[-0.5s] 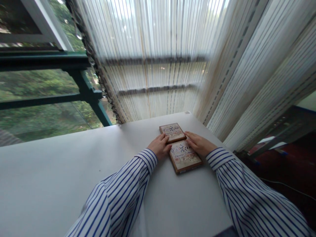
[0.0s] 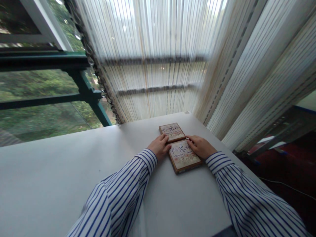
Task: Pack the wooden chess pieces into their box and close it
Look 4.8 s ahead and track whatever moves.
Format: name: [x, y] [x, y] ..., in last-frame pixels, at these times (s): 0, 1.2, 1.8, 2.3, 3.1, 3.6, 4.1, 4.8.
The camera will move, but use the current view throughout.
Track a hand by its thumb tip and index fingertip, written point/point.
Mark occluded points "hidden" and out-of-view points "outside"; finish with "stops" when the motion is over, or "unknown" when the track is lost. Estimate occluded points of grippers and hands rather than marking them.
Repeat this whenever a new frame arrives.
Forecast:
left hand: [171, 146]/[168, 136] [170, 142]/[168, 135] [169, 134]/[167, 127] [169, 134]/[167, 128] [169, 135]/[167, 129] [168, 139]/[166, 132] [177, 160]/[171, 139] unknown
right hand: [188, 141]/[185, 137] [182, 136]/[178, 131] [173, 131]/[171, 124] [173, 133]/[171, 127] [178, 134]/[175, 128] [180, 133]/[178, 127] [189, 152]/[184, 138] [193, 165]/[187, 145]

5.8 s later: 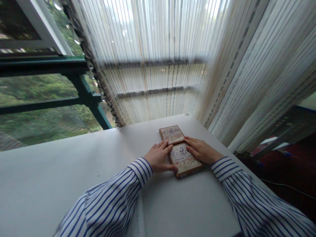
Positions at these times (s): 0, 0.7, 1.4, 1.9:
left hand: [178, 170]/[173, 145] [173, 150]/[171, 143] [173, 150]/[171, 144] [179, 169]/[173, 145]

